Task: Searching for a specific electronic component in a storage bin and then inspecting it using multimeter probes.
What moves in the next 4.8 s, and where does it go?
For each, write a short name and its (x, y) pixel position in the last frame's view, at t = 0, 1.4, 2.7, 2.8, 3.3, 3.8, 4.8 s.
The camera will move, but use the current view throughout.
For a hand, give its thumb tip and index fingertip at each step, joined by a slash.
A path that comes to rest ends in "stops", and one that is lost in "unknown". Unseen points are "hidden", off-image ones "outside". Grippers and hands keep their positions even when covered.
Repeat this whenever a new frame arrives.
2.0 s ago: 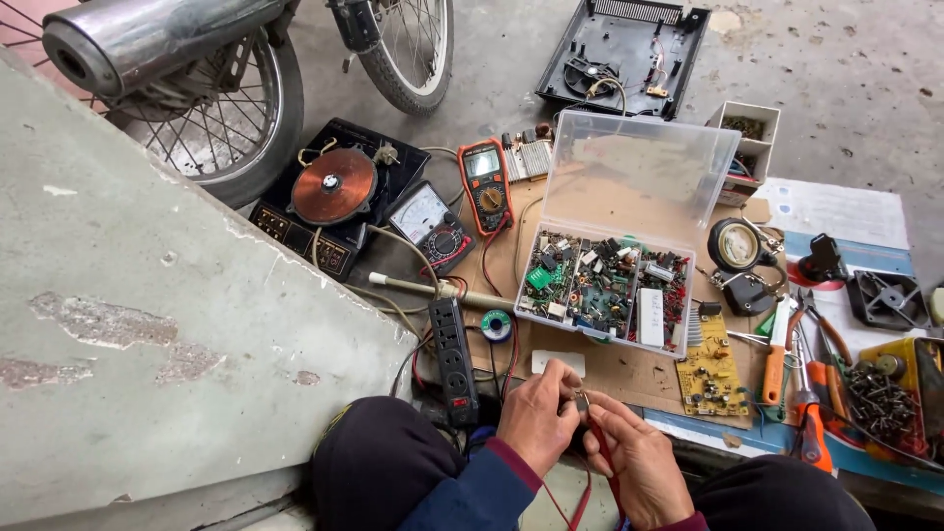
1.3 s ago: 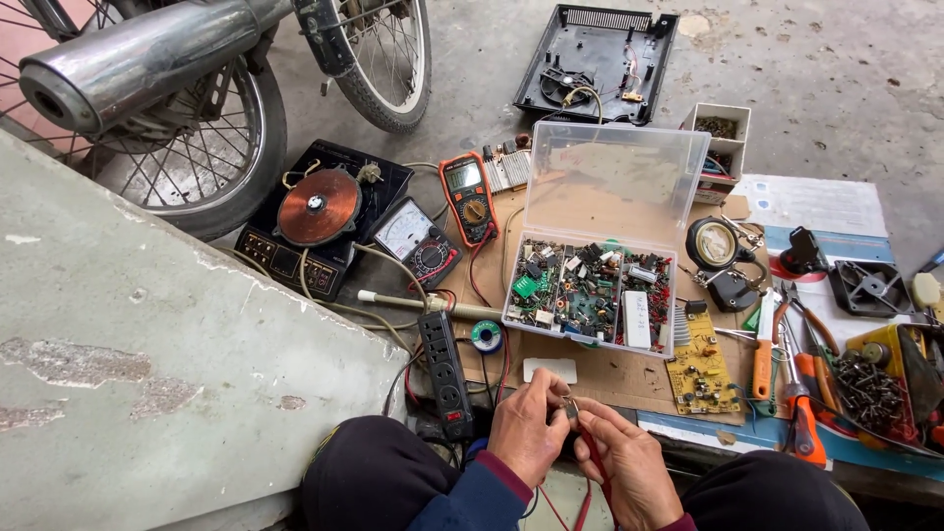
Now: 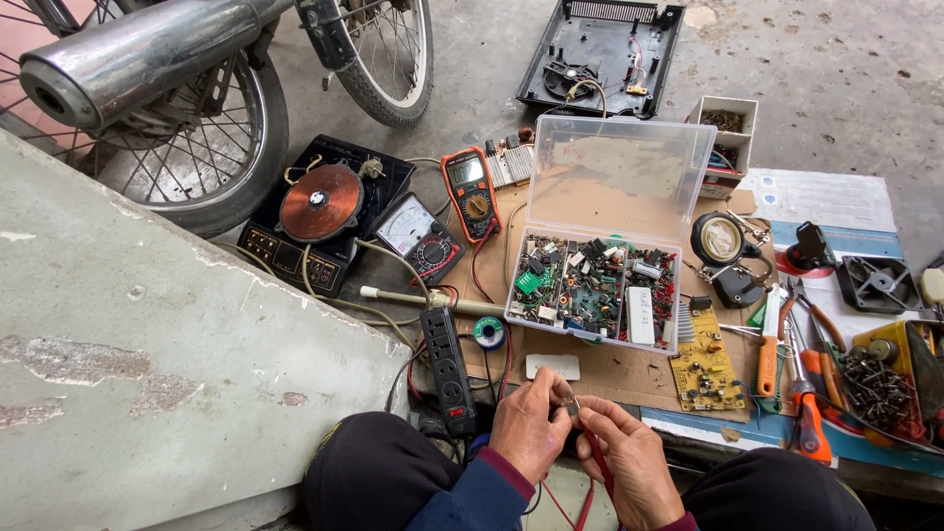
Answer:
small electronic component: (566, 397) (566, 395) (567, 394) (567, 394) (566, 395) (563, 375) (563, 377)
left hand: (556, 412)/(561, 396) (557, 413)/(561, 397) (555, 414)/(562, 396) (555, 413)/(562, 396) (555, 415)/(562, 398) (558, 396)/(560, 376) (557, 396)/(560, 374)
right hand: (590, 412)/(577, 403) (589, 413)/(577, 404) (589, 414)/(578, 403) (590, 415)/(578, 403) (588, 416)/(576, 405) (581, 398)/(574, 384) (582, 400)/(575, 384)

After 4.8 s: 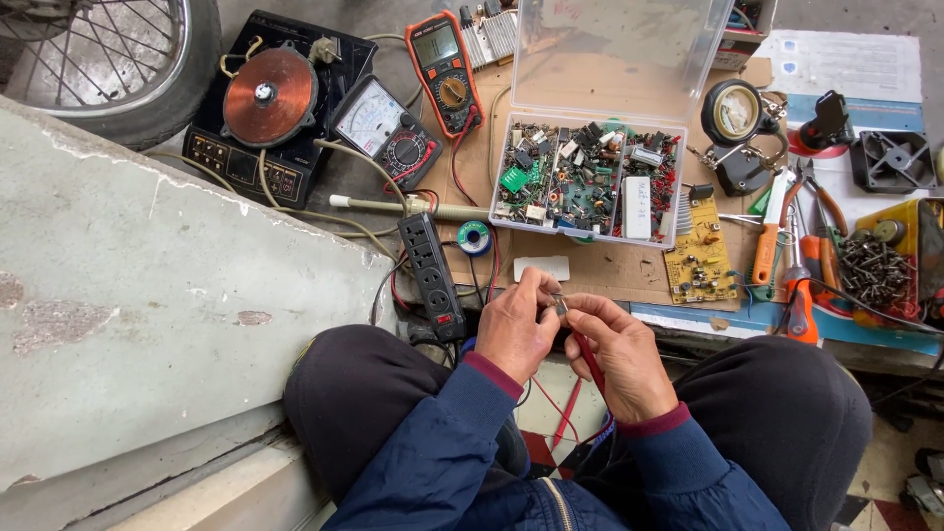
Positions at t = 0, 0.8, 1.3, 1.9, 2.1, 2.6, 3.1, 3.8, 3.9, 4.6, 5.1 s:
black multimeter probe: hidden hidden hidden (541, 358) (567, 361) (576, 360) (563, 354) (553, 357) stops
small electronic component: (555, 296) (561, 314) (561, 316) (546, 296) (574, 289) (569, 164) hidden hidden hidden hidden hidden
left hand: (548, 316)/(551, 294) (549, 331)/(556, 308) (549, 333)/(556, 310) (559, 312)/(557, 295) (575, 303)/(573, 287) (555, 175)/(567, 167) (552, 176)/(557, 177) (569, 176)/(568, 162) (570, 175)/(568, 165) (565, 179)/(566, 179) (575, 185)/(576, 180)
right hand: (575, 319)/(567, 303) (582, 333)/(571, 321) (582, 334)/(571, 323) (582, 337)/(569, 326) (559, 361)/(544, 354) (562, 361)/(542, 358) (548, 360)/(536, 364) (542, 363)/(529, 366) stops

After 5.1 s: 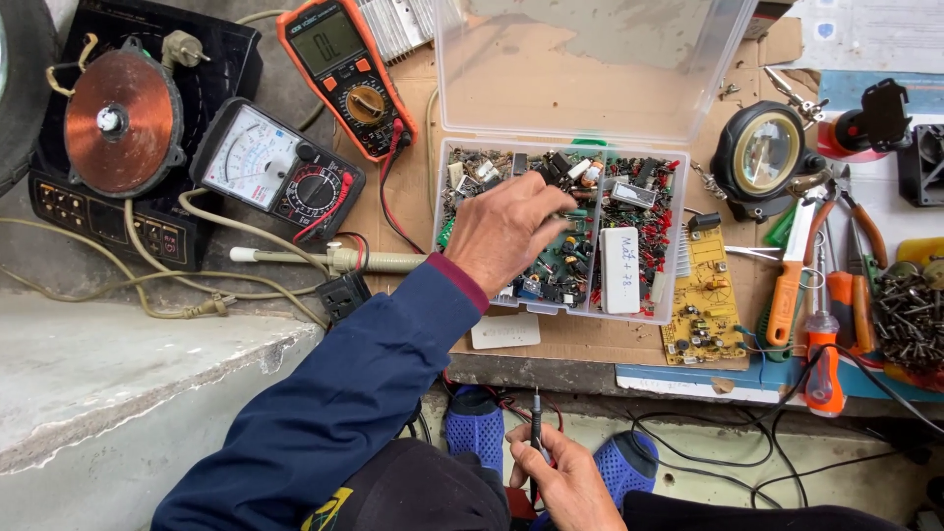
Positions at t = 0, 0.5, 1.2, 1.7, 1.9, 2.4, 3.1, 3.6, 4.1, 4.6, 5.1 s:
left hand: (558, 219)/(558, 215) (556, 241)/(559, 230) (559, 245)/(555, 235) (554, 230)/(548, 230) (554, 230)/(551, 222) (559, 249)/(565, 244) (561, 263)/(566, 258) (557, 253)/(552, 252) (562, 253)/(559, 252) stops
right hand: (519, 447)/(507, 443) (519, 448)/(506, 444) (518, 450)/(505, 447) (518, 450)/(505, 446) (519, 449)/(506, 444) (518, 449)/(506, 448) (534, 428)/(521, 430) (532, 430)/(520, 433) stops

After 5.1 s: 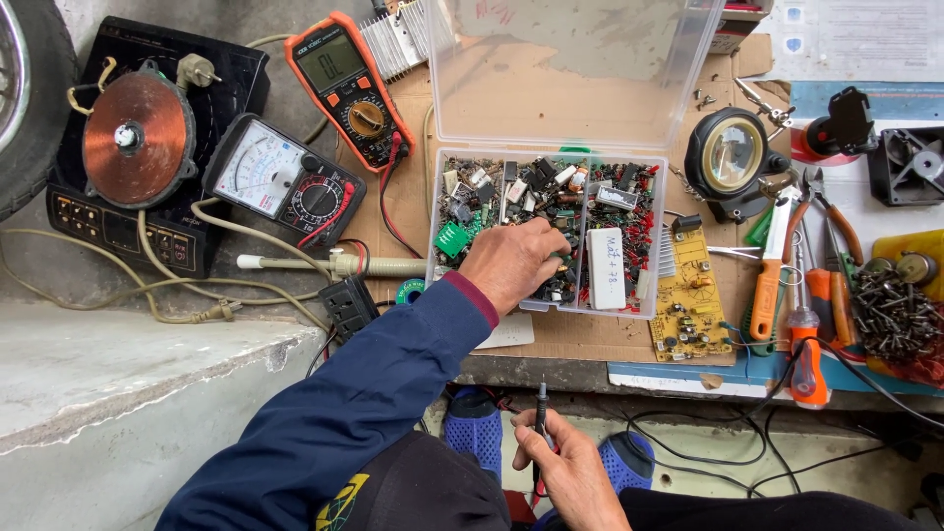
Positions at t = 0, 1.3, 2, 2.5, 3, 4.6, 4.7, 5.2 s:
black multimeter probe: (540, 422) (580, 415) (661, 420) (672, 419) (677, 414) (670, 411) stops
small green resistor: hidden (520, 350) (601, 417) (605, 409) stops
left hand: (552, 254)/(557, 251) (496, 359)/(503, 318) (580, 421)/(581, 400) (587, 400)/(588, 393) stops
right hand: (524, 428)/(513, 429) (564, 420)/(544, 399) (632, 434)/(614, 409) (636, 419)/(622, 408) (639, 415)/(624, 408) stops

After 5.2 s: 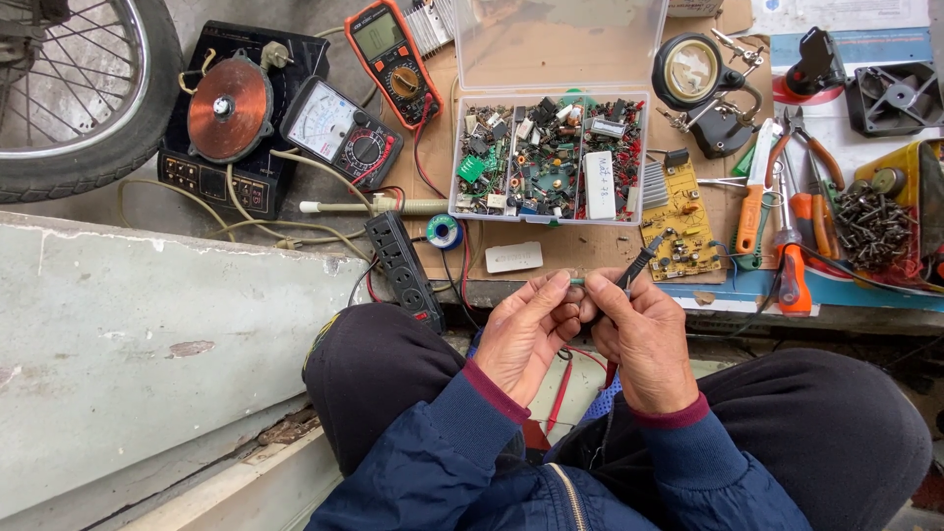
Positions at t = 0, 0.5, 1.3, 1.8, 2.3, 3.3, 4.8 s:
red multimeter probe: hidden hidden hidden hidden hidden (637, 327) (611, 356)
black multimeter probe: (628, 276) (617, 284) (567, 321) (568, 319) (568, 318) (572, 342) (555, 372)
small green resistor: (577, 280) (570, 279) (556, 265) (560, 265) (563, 264) (570, 280) (584, 314)
left hand: (564, 277)/(569, 278) (558, 275)/(558, 266) (544, 272)/(543, 260) (549, 275)/(548, 258) (553, 277)/(556, 256) (576, 296)/(566, 264) (580, 328)/(579, 308)
right hand: (600, 275)/(594, 281) (595, 282)/(581, 281) (561, 329)/(553, 355) (559, 329)/(551, 353) (559, 330)/(548, 346) (660, 291)/(630, 262) (612, 322)/(596, 311)

